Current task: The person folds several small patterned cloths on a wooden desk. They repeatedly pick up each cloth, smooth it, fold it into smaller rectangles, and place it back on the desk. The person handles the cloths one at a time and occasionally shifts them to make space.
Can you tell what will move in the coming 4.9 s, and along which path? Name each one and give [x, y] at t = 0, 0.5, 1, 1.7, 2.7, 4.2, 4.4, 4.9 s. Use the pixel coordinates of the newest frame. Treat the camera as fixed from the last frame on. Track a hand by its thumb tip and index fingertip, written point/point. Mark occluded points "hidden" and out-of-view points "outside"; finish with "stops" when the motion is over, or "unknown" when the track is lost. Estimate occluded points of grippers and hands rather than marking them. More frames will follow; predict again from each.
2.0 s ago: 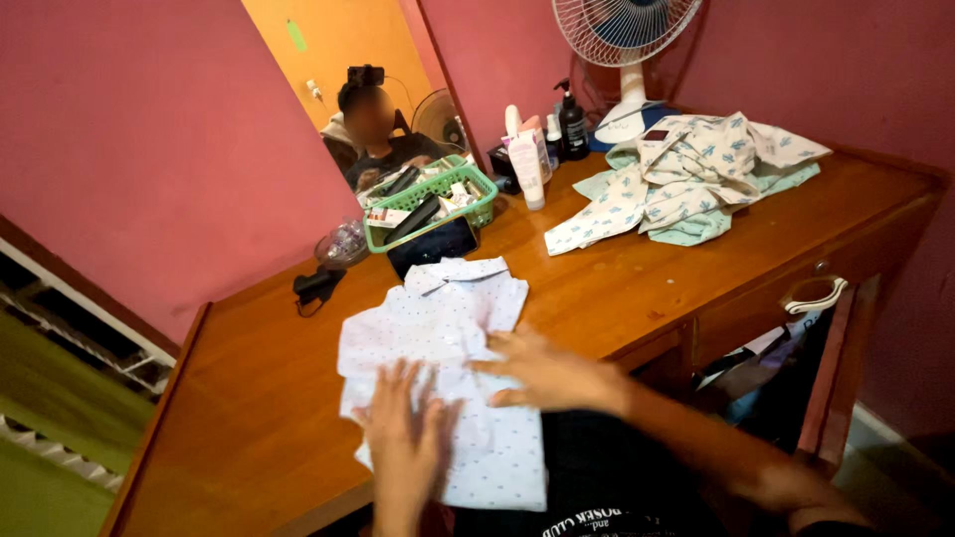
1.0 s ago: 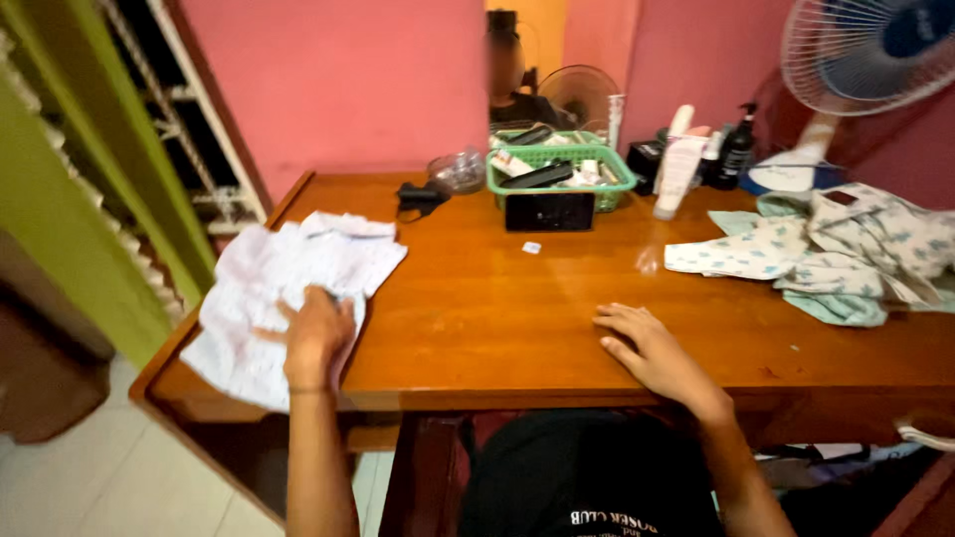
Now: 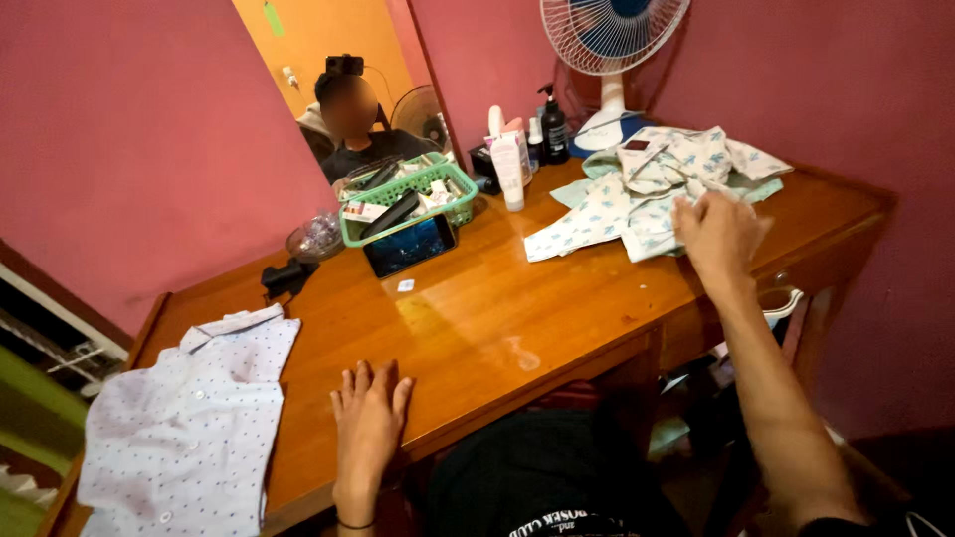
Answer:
white cactus-print shirt: [657, 186] [620, 147] [410, 379] [420, 399] [193, 401] stops
mint green shirt: [754, 191] [754, 191] [754, 191] [754, 191] [754, 191] [532, 322] [497, 337] [475, 336]
left hand: [407, 379]/[387, 361] [404, 386]/[384, 368] [421, 391]/[395, 347] [398, 392]/[374, 366] [365, 408]/[318, 387] [482, 418]/[426, 338] [481, 429]/[440, 353] [408, 382]/[392, 362]
right hand: [675, 205]/[695, 217] [661, 96]/[657, 87] [464, 355]/[436, 307] [504, 361]/[481, 328] [639, 246]/[659, 201] [512, 333]/[531, 311] [490, 333]/[490, 318] [545, 278]/[525, 274]

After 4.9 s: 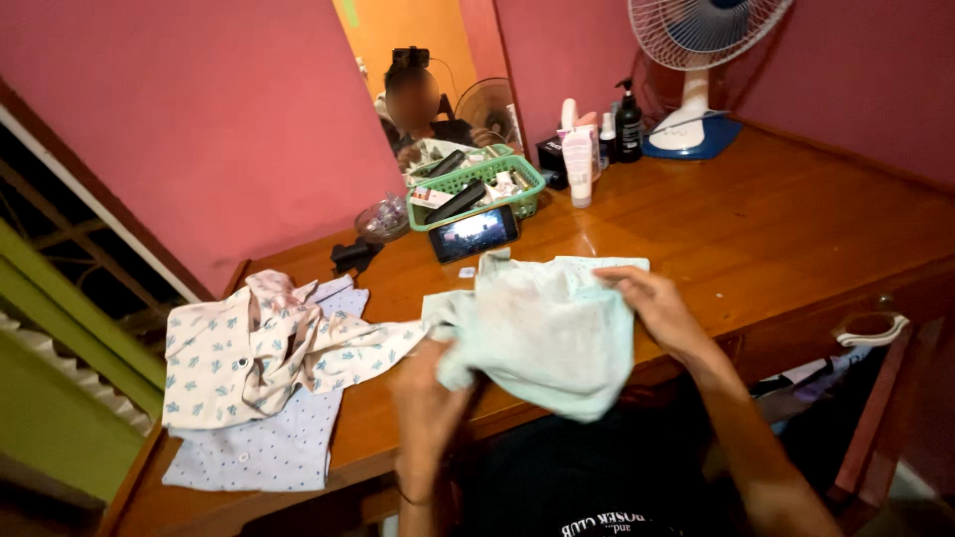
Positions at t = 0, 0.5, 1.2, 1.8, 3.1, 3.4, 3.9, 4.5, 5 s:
white cactus-print shirt: [269, 351] [269, 351] [269, 351] [269, 351] [269, 351] [269, 351] [269, 351] [291, 327] [282, 331]
mint green shirt: [540, 331] [182, 358] [254, 375] [539, 282] [679, 229] [715, 215] [733, 224] stops
left hand: [470, 365]/[457, 344] [171, 421]/[133, 434] [259, 415]/[228, 399] [612, 363]/[593, 317] [600, 357]/[585, 326] [517, 336]/[508, 313] [341, 365]/[295, 350] [311, 344]/[250, 333] [281, 346]/[275, 330]
right hand: [617, 283]/[597, 276] [615, 292]/[602, 283] [601, 306]/[596, 295] [587, 356]/[597, 257] [730, 267]/[761, 229] [758, 253]/[800, 211] [583, 300]/[582, 269] [593, 305]/[586, 285] [585, 304]/[580, 278]

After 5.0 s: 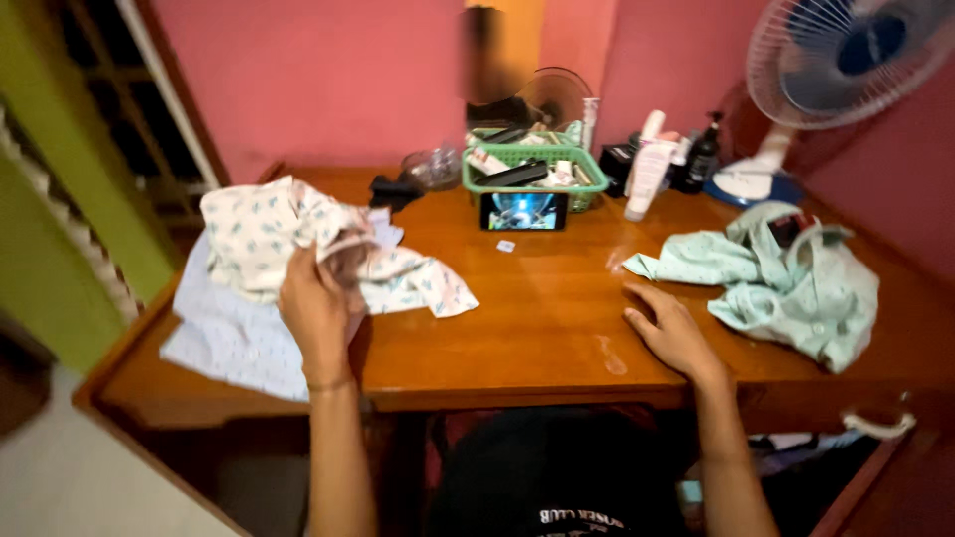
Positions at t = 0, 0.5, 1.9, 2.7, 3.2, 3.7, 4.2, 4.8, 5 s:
light blue dotted shirt: [239, 331] [239, 331] [239, 331] [239, 331] [305, 269] [345, 289] [467, 289] [513, 283] [563, 252]
white cactus-print shirt: [321, 246] [631, 269] [805, 243] [796, 275] stops
left hand: [320, 261]/[317, 243] [599, 333]/[615, 313] [504, 317]/[485, 293] [350, 310]/[306, 305] [343, 306]/[330, 306] [362, 252]/[359, 238] [544, 268]/[548, 282] [616, 301]/[616, 288] [531, 296]/[540, 278]
right hand: [628, 313]/[629, 286] [635, 332]/[664, 250] [819, 267]/[863, 224] [669, 312]/[671, 282] [680, 313]/[681, 288] [683, 317]/[682, 292] [677, 335]/[687, 294] [606, 306]/[606, 292] [661, 241]/[659, 233]

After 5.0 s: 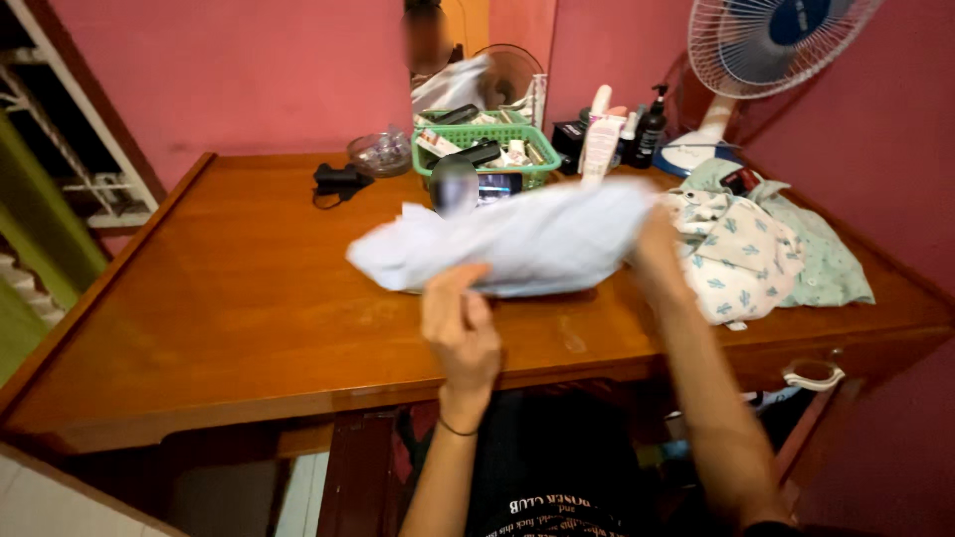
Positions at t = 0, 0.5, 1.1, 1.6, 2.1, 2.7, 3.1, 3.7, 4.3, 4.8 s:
light blue dotted shirt: [507, 242] [694, 240] [620, 221] [494, 271] [500, 269] [462, 323] [446, 332] [279, 337] [233, 308] [219, 283]
white cactus-print shirt: [734, 254] [734, 254] [734, 254] [734, 254] [734, 254] [734, 254] [734, 254] [734, 254] [693, 273] [728, 254]
left hand: [473, 291]/[481, 272] [509, 308]/[484, 279] [508, 305]/[472, 249] [486, 311]/[480, 261] [482, 303]/[480, 266] [419, 349]/[413, 321] [383, 340]/[362, 327] [196, 369]/[159, 366] [297, 317]/[218, 291] [346, 304]/[282, 268]
right hand: [604, 223]/[602, 215] [703, 242]/[741, 219] [628, 229]/[632, 208] [590, 278]/[590, 234] [625, 277]/[627, 256] [624, 291]/[625, 273] [628, 290]/[628, 273] [628, 305]/[624, 293] [729, 283]/[799, 246] [749, 266]/[765, 266]

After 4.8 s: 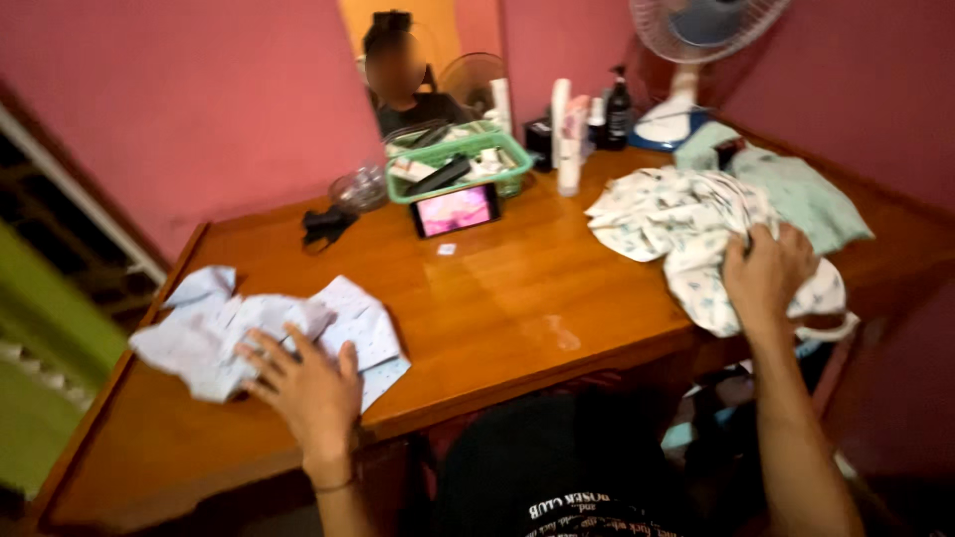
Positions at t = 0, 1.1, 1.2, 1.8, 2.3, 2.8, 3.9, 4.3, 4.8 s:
white cactus-print shirt: [701, 239] [436, 378] [431, 379] [403, 381] [393, 359] [329, 332] [333, 323] [334, 323] [313, 317]
mint green shirt: [791, 191] [791, 191] [791, 191] [791, 191] [791, 191] [791, 191] [791, 191] [791, 191] [729, 190]
left hand: [349, 350]/[283, 327] [399, 395]/[355, 352] [393, 389]/[350, 353] [347, 368]/[327, 356] [359, 369]/[337, 349] [372, 369]/[288, 323] [344, 330]/[300, 310] [366, 328]/[329, 297] [335, 332]/[291, 311]
right hand: [733, 242]/[750, 238] [431, 367]/[427, 367] [452, 356]/[444, 351] [466, 398]/[441, 321] [394, 380]/[380, 342] [341, 335]/[318, 294] [703, 226]/[738, 187] [730, 218]/[794, 182] [744, 224]/[772, 206]

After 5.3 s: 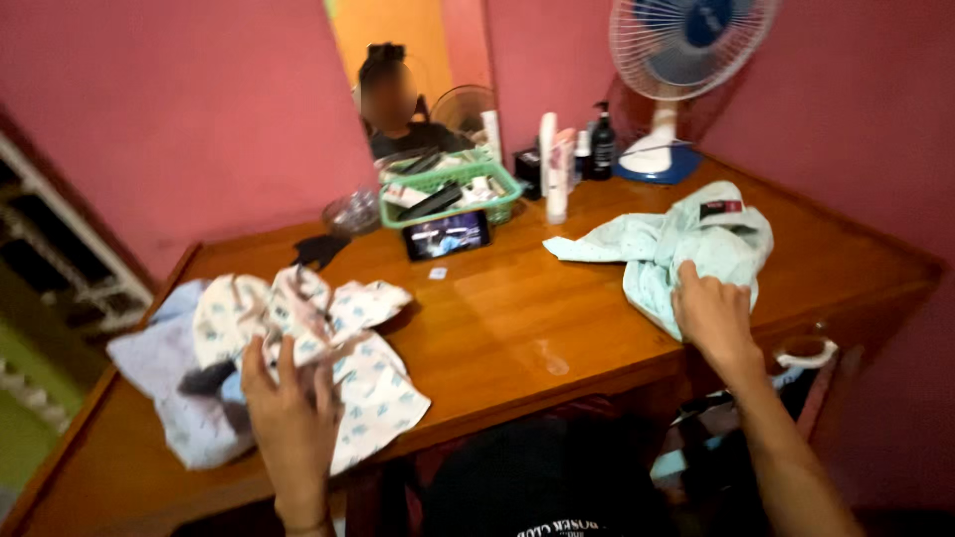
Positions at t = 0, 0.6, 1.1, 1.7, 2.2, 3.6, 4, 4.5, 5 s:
mint green shirt: [689, 254] [546, 301] [458, 298] [416, 319] [414, 325] [487, 341] [541, 324] [645, 291] [696, 246]
left hand: [324, 367]/[286, 338] [314, 372]/[275, 341] [330, 388]/[259, 344] [354, 385]/[316, 349] [356, 384]/[315, 351] [336, 379]/[311, 346] [335, 378]/[310, 352] [334, 390]/[314, 360] [339, 379]/[314, 347]
right hand: [678, 289]/[690, 281] [570, 350]/[584, 339] [453, 308]/[446, 284] [393, 320]/[391, 275] [393, 387]/[367, 300] [520, 372]/[525, 334] [574, 359]/[581, 323] [642, 314]/[668, 285] [664, 270]/[686, 240]

